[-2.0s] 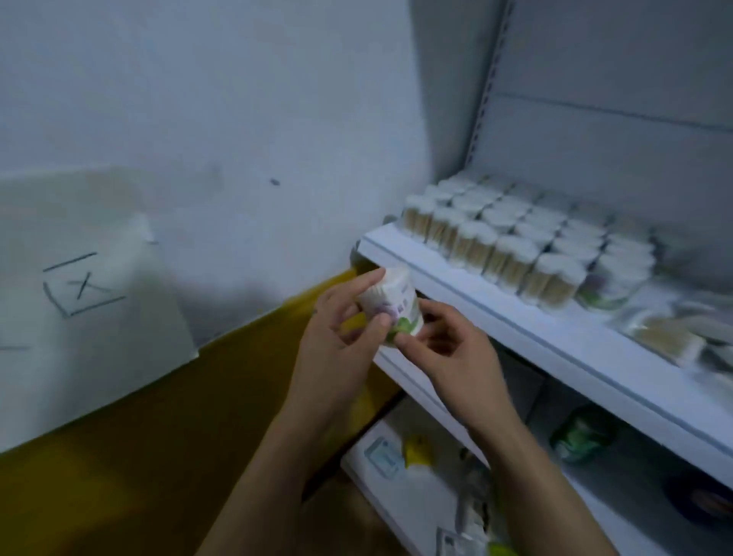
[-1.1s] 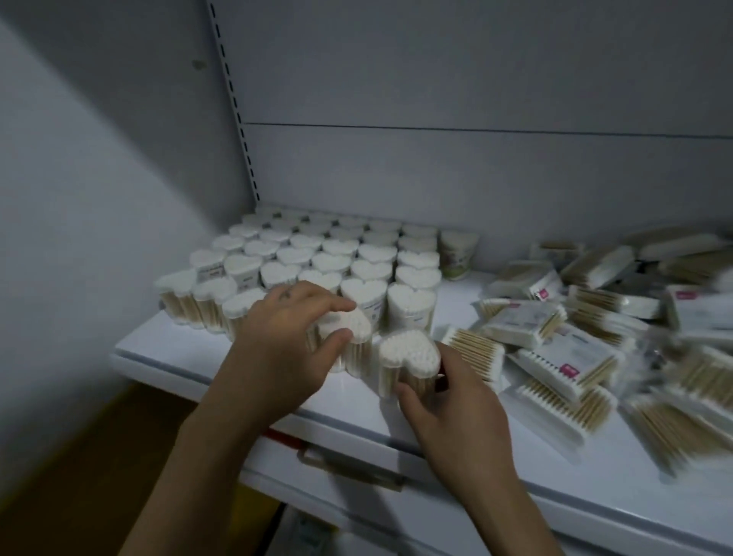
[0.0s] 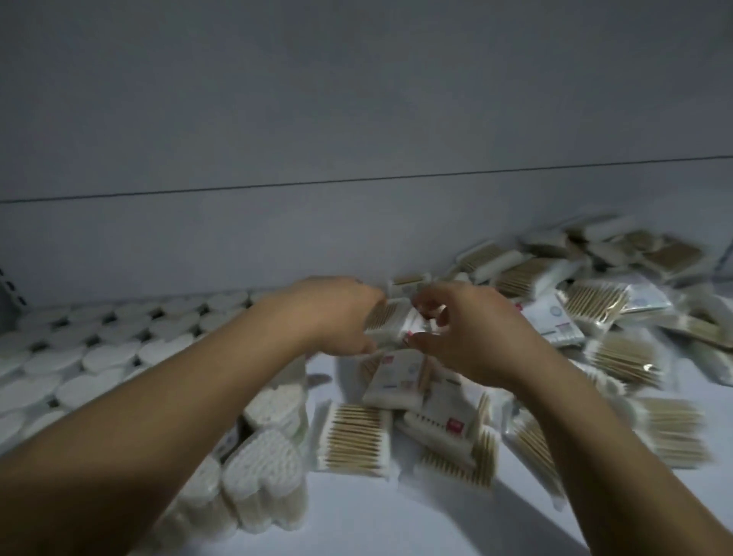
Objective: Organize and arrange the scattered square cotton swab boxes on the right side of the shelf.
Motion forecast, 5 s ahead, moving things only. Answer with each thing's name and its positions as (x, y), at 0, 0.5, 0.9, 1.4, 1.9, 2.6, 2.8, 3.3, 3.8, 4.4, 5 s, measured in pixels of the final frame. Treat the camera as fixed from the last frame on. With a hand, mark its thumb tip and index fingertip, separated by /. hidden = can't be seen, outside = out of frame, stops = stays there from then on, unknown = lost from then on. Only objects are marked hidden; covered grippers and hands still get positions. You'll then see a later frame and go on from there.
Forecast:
square cotton swab pack: (395, 322) (394, 314) (386, 287) (376, 273) (360, 312) (367, 304) hidden hidden hidden (368, 296) hidden
square cotton swab pack: hidden hidden (416, 335) (416, 335) (403, 329) (405, 327) (414, 305) (370, 306) (371, 308) hidden hidden
square cotton swab pack: hidden hidden hidden hidden hidden hidden hidden hidden hidden (377, 328) (376, 308)
left hand: (381, 343)/(382, 300) (393, 341)/(393, 310) (385, 277)/(388, 269) (387, 259)/(382, 240) (382, 291)/(381, 271) (387, 284)/(384, 270) (420, 299)/(402, 286) (358, 294)/(361, 283) (364, 296)/(369, 273) (383, 343)/(371, 324) (376, 292)/(378, 282)
right hand: (405, 336)/(407, 296) (408, 320)/(406, 301) (410, 298)/(417, 276) (406, 304)/(419, 284) (405, 327)/(400, 294) (397, 343)/(410, 298) (405, 327)/(425, 273) (413, 320)/(421, 284) (421, 317)/(420, 287) (403, 341)/(398, 325) (380, 374)/(383, 342)

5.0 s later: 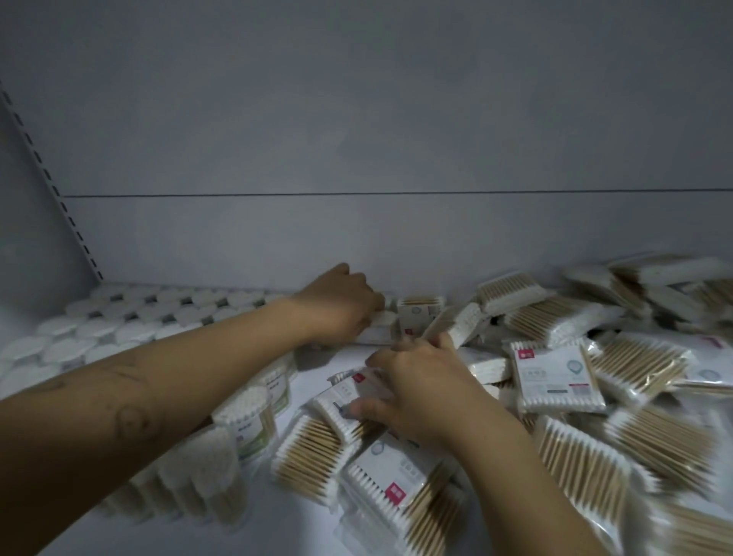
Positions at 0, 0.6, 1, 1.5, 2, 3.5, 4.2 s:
square cotton swab pack: (349, 401) (351, 396) (376, 343) (386, 343) (368, 324) hidden (355, 341)
square cotton swab pack: hidden hidden (370, 394) (370, 394) (370, 394) (361, 332) (391, 279)
left hand: (376, 310)/(384, 300) (368, 293)/(375, 290) (363, 320)/(366, 311) (372, 365)/(393, 325) (368, 312)/(360, 299) (349, 302)/(362, 334) (362, 275)/(351, 271)
right hand: (343, 397)/(366, 363) (351, 409)/(357, 340) (389, 343)/(389, 315) (412, 345)/(399, 316) (389, 358)/(388, 320) (367, 346)/(388, 305) (385, 305)/(402, 339)

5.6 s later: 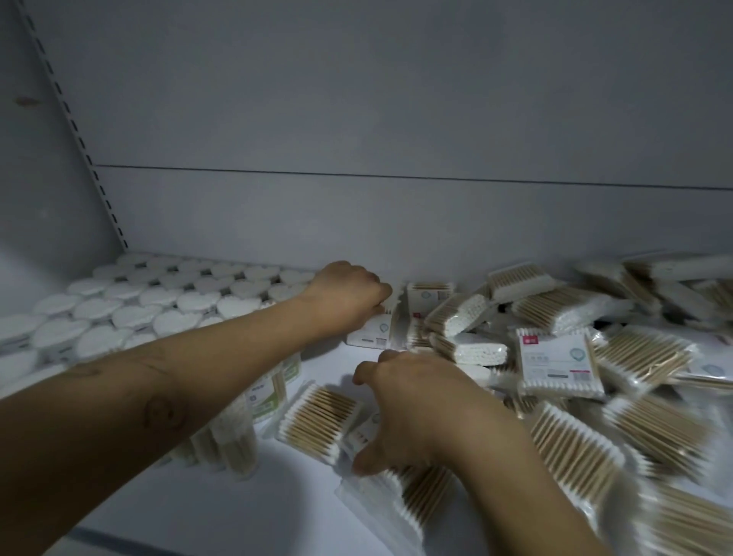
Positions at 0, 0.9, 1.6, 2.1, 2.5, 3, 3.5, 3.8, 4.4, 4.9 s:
square cotton swab pack: (372, 441) (386, 280) (372, 331) (368, 330) (351, 340) (351, 340) (351, 340) (351, 340) hidden hidden
square cotton swab pack: (318, 422) (318, 422) (318, 422) (318, 422) (314, 419) (351, 339) (375, 358) (394, 373) (356, 350) (350, 352)
left hand: (389, 299)/(373, 293) (382, 287)/(368, 272) (382, 317)/(379, 300) (377, 324)/(377, 292) (338, 347)/(348, 313) (337, 322)/(342, 272) (378, 363)/(363, 324) (369, 397)/(345, 355) (379, 412)/(360, 394) (361, 402)/(340, 377)
right hand: (346, 461)/(349, 375) (411, 258)/(406, 293) (402, 316)/(409, 295) (338, 384)/(351, 369) (313, 458)/(321, 392) (389, 345)/(368, 343) (392, 359)/(390, 287) (413, 342)/(411, 334) (370, 324)/(369, 308) (348, 348)/(321, 302)

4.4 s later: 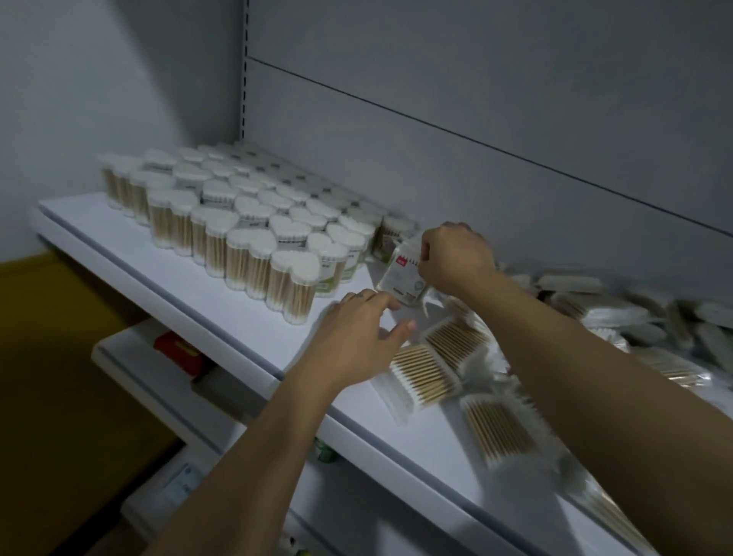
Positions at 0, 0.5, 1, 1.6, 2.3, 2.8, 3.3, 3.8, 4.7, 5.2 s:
square cotton swab pack: (419, 376) (419, 376) (419, 376) (418, 361) (412, 303) (418, 284) (408, 284) (412, 287) (411, 282) hidden
square cotton swab pack: (456, 343) (456, 343) (456, 343) (456, 343) (456, 343) (456, 343) (456, 343) (456, 343) (421, 326) (410, 276)
left hand: (412, 319)/(398, 306) (400, 309)/(387, 289) (406, 318)/(394, 301) (416, 359)/(421, 328) (397, 280)/(406, 278) (391, 316)/(384, 278) (396, 322)/(400, 309) (398, 322)/(401, 314) (408, 319)/(412, 305) (389, 312)/(387, 296)
right hand: (425, 262)/(428, 250) (397, 276)/(389, 232) (412, 285)/(407, 247) (408, 371)/(418, 327) (414, 317)/(424, 333) (428, 277)/(436, 263) (424, 269)/(427, 262) (432, 276)/(432, 259) (429, 333)/(437, 323) (425, 278)/(422, 256)

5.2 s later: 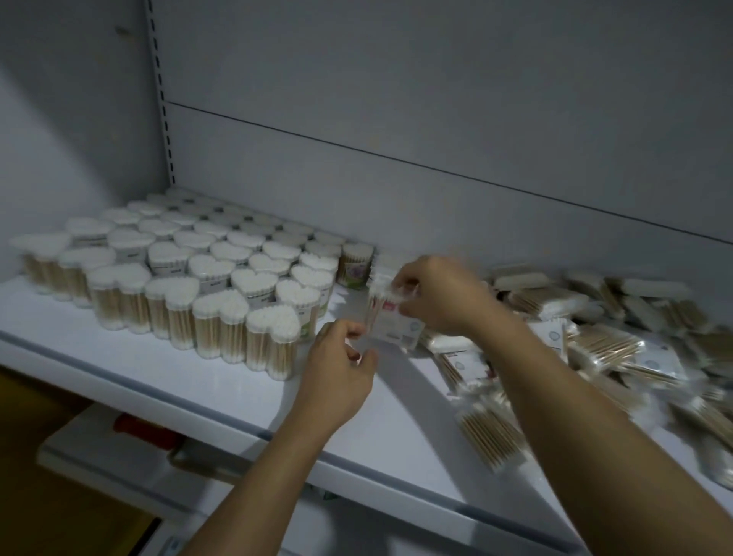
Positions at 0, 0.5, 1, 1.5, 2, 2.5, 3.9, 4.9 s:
square cotton swab pack: hidden (441, 329) (475, 297) (397, 341) (388, 334) (387, 336) hidden hidden
square cotton swab pack: hidden hidden hidden hidden hidden (457, 311) (387, 345) (385, 345)
left hand: (373, 346)/(368, 330) (392, 357)/(397, 339) (399, 361)/(402, 323) (359, 356)/(382, 331) (384, 354)/(388, 331) (394, 359)/(386, 333) (374, 344)/(361, 319) (394, 372)/(396, 354)
right hand: (399, 305)/(392, 284) (431, 337)/(433, 314) (483, 285)/(502, 300) (391, 319)/(405, 315) (422, 306)/(425, 280) (451, 322)/(463, 309) (399, 334)/(404, 322) (448, 293)/(469, 291)

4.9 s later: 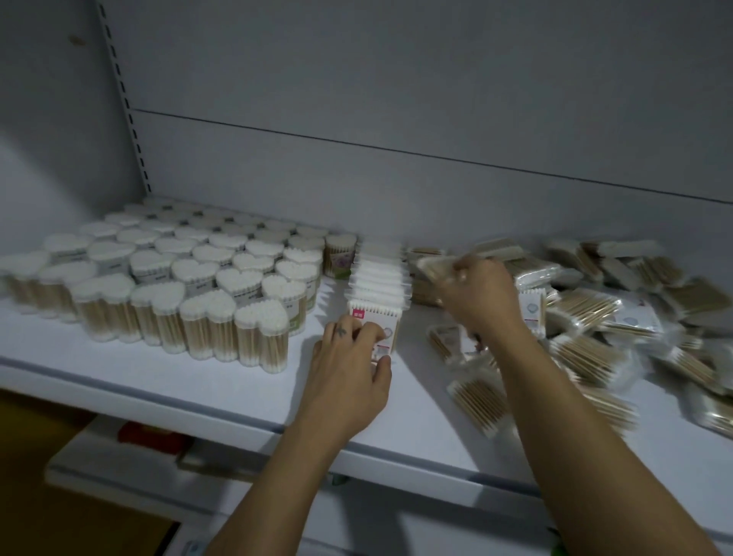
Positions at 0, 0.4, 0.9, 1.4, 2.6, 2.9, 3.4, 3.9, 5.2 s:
square cotton swab pack: (442, 275) (419, 311) (393, 352) (367, 344) hidden hidden hidden hidden hidden
square cotton swab pack: (519, 369) (519, 369) (519, 369) (519, 369) (396, 323) (357, 352) (362, 355) hidden hidden
square cotton swab pack: (425, 257) (425, 257) (425, 257) (425, 257) (425, 257) (425, 257) (425, 257) (425, 257) (445, 204)
left hand: (384, 354)/(384, 336) (393, 320)/(380, 300) (380, 356)/(370, 319) (360, 364)/(355, 338) (391, 342)/(387, 336) (342, 360)/(327, 332) (342, 373)/(340, 350) (441, 321)/(435, 300) (451, 189)/(453, 187)
right hand: (430, 272)/(451, 269) (454, 321)/(414, 319) (388, 353)/(406, 342) (372, 352)/(403, 309) (444, 329)/(449, 313) (365, 355)/(378, 327) (381, 345)/(396, 313) (466, 349)/(472, 331) (454, 223)/(490, 187)

